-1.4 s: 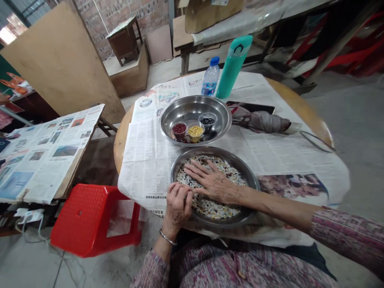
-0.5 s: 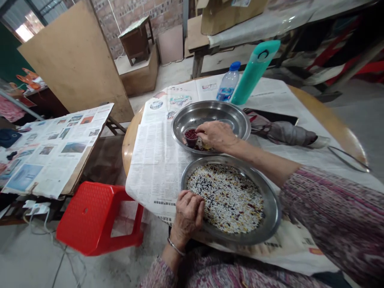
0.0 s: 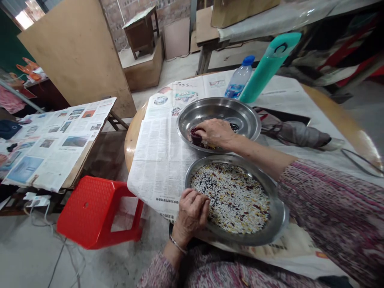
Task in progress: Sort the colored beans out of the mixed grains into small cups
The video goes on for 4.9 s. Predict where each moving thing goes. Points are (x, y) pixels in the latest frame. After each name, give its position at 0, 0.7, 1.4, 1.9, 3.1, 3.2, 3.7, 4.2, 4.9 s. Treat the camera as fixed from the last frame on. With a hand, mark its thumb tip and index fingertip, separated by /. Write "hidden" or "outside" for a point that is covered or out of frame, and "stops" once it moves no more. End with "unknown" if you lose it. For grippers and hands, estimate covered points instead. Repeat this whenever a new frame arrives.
left hand: (208, 201)/(211, 204) (206, 201)/(211, 201) (209, 196)/(214, 189) (230, 189)/(235, 185) (221, 185)/(228, 187) (213, 185)/(220, 187) (239, 217)/(247, 213) (227, 175)/(226, 173) (233, 187)/(239, 186)
right hand: (197, 131)/(194, 131) (204, 147)/(198, 149) (248, 190)/(230, 184) (258, 199)/(243, 193) (263, 200)/(255, 193) (263, 201)/(255, 193) (267, 201)/(256, 192) (272, 200)/(263, 188) (271, 201)/(262, 188)

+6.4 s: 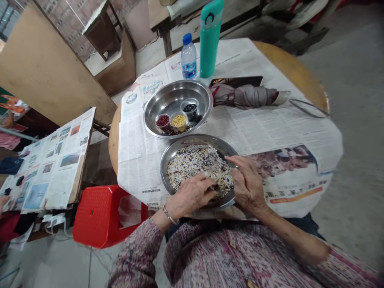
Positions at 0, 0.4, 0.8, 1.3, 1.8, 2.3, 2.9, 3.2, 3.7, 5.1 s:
left hand: (216, 192)/(216, 186) (203, 164)/(192, 150) (218, 190)/(221, 188) (195, 166)/(199, 159) (205, 170)/(211, 170) (194, 187)/(193, 185) (208, 167)/(214, 167) (210, 159)/(218, 154) (208, 166)/(212, 167) (206, 175)/(203, 163)

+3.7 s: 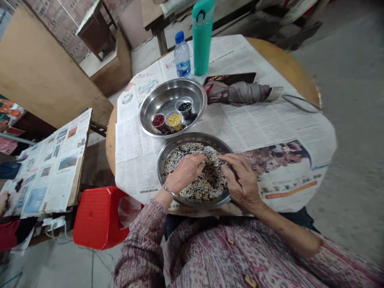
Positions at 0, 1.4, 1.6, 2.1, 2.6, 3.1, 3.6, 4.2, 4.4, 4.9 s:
left hand: (204, 165)/(208, 166) (203, 174)/(200, 162) (201, 178)/(207, 177) (208, 196)/(213, 199) (188, 171)/(182, 159) (214, 182)/(220, 180) (186, 166)/(190, 166) (197, 161)/(200, 158) (204, 161)/(194, 144) (219, 180)/(220, 171)
right hand: (223, 167)/(216, 159) (222, 168)/(216, 159) (222, 168)/(216, 159) (222, 168)/(216, 160) (221, 168)/(215, 160) (223, 168)/(216, 161) (222, 168)/(215, 160) (222, 168)/(215, 160) (223, 167)/(215, 160) (232, 168)/(219, 158)

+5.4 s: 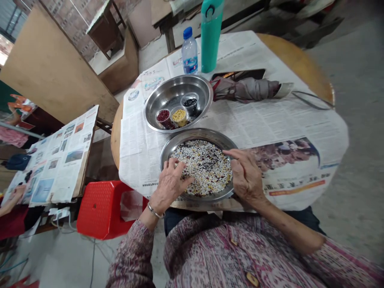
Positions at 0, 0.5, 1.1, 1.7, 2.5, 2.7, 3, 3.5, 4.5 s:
left hand: (190, 178)/(187, 169) (202, 165)/(208, 162) (206, 166)/(210, 163) (208, 176)/(217, 175) (207, 173)/(213, 172) (205, 186)/(207, 187) (205, 182)/(209, 184) (208, 165)/(206, 155) (207, 169)/(213, 167)

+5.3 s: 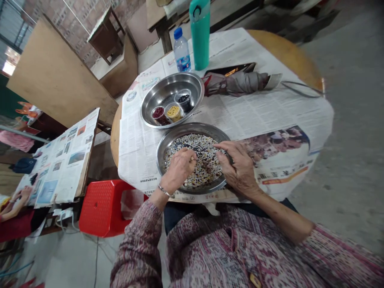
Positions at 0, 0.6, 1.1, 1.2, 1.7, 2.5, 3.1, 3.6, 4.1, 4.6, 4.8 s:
left hand: (190, 160)/(196, 160) (204, 159)/(205, 151) (176, 161)/(182, 161) (174, 164)/(178, 164) (195, 156)/(198, 154) (190, 168)/(180, 161) (197, 157)/(194, 140) (203, 162)/(208, 162) (207, 178)/(218, 178) (195, 151)/(199, 146) (199, 151)/(198, 138)

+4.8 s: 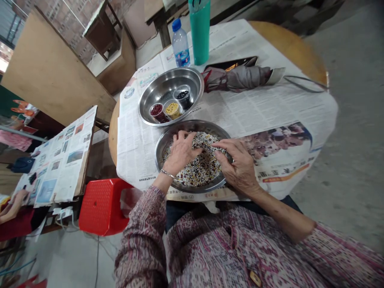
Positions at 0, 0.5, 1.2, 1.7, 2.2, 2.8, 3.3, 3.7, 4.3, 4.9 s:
left hand: (198, 148)/(197, 136) (198, 167)/(204, 169) (199, 150)/(207, 151) (187, 172)/(191, 171) (193, 147)/(198, 147) (197, 179)/(201, 175) (190, 162)/(194, 157) (183, 152)/(189, 148) (209, 157)/(211, 146) (200, 173)/(207, 174)

